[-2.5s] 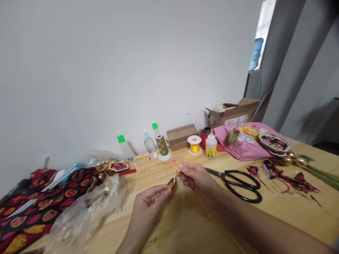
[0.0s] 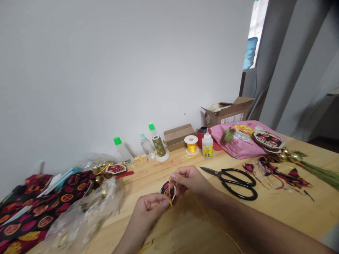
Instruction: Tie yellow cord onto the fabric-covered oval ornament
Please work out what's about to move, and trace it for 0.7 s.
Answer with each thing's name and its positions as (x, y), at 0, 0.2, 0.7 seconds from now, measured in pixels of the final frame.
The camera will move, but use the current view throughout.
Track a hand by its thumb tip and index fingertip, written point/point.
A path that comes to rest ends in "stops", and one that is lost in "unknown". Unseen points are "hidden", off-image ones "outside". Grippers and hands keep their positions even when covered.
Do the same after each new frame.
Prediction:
right hand: (170, 175)/(171, 186) (171, 173)/(173, 182) (174, 171)/(176, 178)

